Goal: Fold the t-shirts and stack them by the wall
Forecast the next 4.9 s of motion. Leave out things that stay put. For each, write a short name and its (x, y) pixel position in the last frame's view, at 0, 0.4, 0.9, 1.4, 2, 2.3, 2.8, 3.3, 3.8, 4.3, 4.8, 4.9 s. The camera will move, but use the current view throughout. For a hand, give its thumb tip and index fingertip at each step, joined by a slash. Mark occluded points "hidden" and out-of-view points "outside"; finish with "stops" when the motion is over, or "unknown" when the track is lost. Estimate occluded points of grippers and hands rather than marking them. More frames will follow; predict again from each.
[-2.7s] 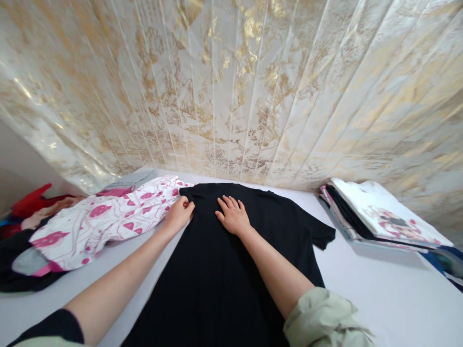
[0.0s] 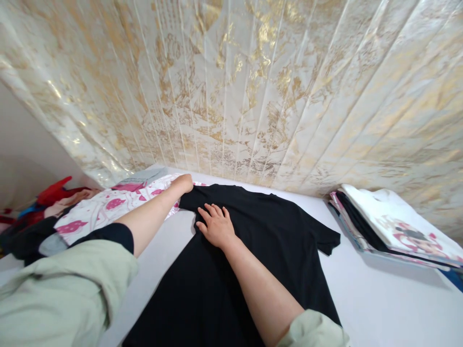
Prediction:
black t-shirt: (233, 257) (236, 255) (235, 257) (236, 258) (237, 256) (231, 257) (232, 256) (235, 250) (239, 255) (239, 256) (240, 249) (240, 249)

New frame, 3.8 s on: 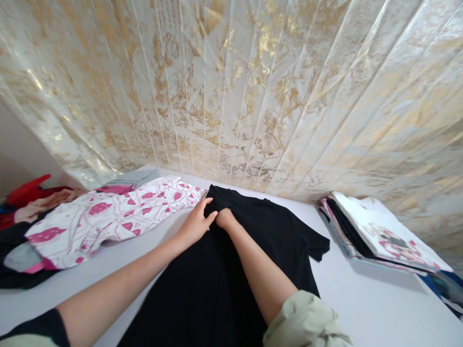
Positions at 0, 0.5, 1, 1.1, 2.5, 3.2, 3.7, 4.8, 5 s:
black t-shirt: (233, 264) (232, 264) (232, 257) (233, 257) (226, 269) (230, 263) (244, 270) (240, 258) (239, 259)
left hand: (215, 212)/(213, 202) (195, 219)/(202, 213) (188, 217)/(192, 215) (188, 217)/(193, 215) (210, 229)/(210, 214) (227, 218)/(221, 202) (295, 242)/(291, 239) (309, 256)/(304, 251) (309, 258)/(305, 253)

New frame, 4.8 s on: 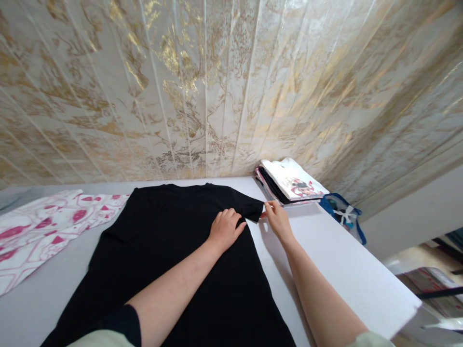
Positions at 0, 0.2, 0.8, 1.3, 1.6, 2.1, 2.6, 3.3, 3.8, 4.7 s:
left hand: (244, 223)/(241, 221) (244, 226)/(242, 222) (243, 223)/(242, 219) (242, 224)/(241, 219) (239, 222)/(237, 213) (239, 221)/(239, 211) (235, 214)/(237, 207) (244, 227)/(243, 213) stops
right hand: (266, 205)/(264, 208) (268, 204)/(267, 201) (249, 189)/(247, 187) (233, 187)/(232, 186) (239, 187)/(238, 184) (249, 210)/(258, 212) (250, 200)/(249, 204) (254, 201)/(253, 196) (253, 188)/(256, 191) (263, 215)/(260, 211)

